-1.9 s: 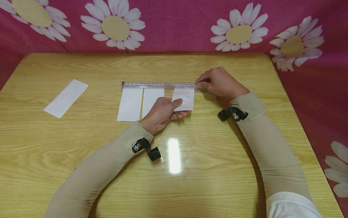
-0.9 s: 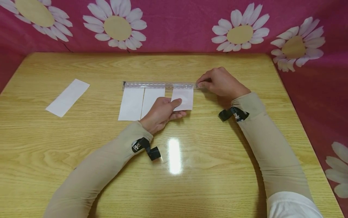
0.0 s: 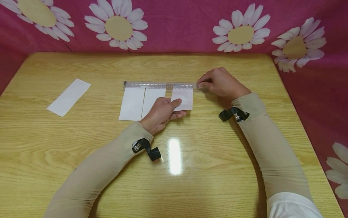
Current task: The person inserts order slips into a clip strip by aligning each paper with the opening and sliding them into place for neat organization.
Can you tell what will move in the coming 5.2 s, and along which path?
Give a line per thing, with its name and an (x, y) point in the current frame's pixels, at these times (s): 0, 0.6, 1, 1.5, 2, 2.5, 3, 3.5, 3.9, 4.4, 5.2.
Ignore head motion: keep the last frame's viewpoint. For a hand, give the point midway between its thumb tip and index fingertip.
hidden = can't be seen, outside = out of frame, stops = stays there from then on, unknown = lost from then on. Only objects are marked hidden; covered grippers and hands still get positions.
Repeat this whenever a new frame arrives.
white paper order slip: (182, 99) (180, 98) (180, 99) (178, 98) (178, 99) (177, 98) (177, 100) (177, 101) (176, 102) stops
left hand: (184, 104) (183, 103) (182, 103) (180, 102) (180, 102) (179, 103) (179, 102) (178, 106) (183, 116) (181, 105) (149, 74)

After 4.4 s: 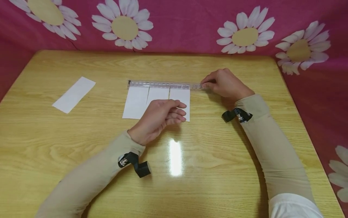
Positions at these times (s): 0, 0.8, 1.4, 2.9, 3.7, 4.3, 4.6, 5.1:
left hand: (185, 105) (154, 74) (134, 68) (85, 68) (81, 78) (77, 89) unknown

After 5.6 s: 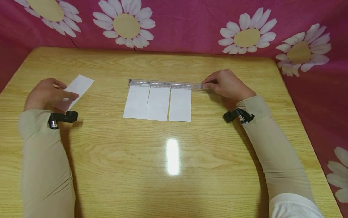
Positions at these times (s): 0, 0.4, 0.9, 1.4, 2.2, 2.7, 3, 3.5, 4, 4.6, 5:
white paper order slip: (73, 93) (74, 93) (74, 92) (75, 90) (78, 84) (78, 78) (82, 78) (89, 79) (95, 79) (103, 80) (109, 80)
left hand: (77, 92) (78, 92) (78, 90) (79, 88) (83, 85) (89, 82) (91, 82) (95, 85) (99, 83) (109, 84) (113, 83)

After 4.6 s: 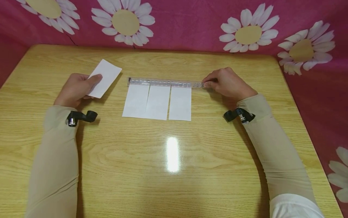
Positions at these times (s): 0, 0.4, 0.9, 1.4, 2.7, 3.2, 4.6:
white paper order slip: (102, 79) (107, 78) (113, 77) (122, 77) (153, 83) (162, 87) (187, 100)
left hand: (108, 83) (113, 81) (117, 81) (126, 83) (156, 84) (165, 87) (187, 101)

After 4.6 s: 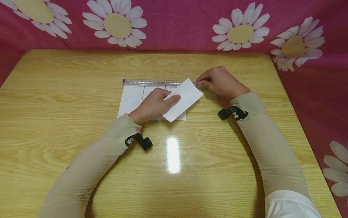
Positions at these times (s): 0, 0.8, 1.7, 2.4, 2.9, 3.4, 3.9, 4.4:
white paper order slip: (181, 100) (187, 103) (189, 105) (193, 104) (195, 103) (196, 100) stops
left hand: (181, 101) (187, 104) (188, 107) (193, 105) (194, 104) (196, 100) (196, 97) (195, 98)

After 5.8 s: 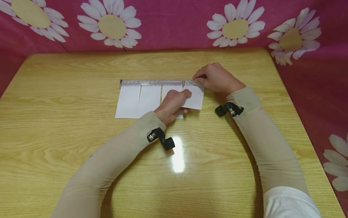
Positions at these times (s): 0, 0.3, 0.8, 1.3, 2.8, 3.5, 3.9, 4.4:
left hand: (193, 96) (194, 97) (195, 99) (193, 100) (193, 100) (197, 103) (200, 115) (202, 123)

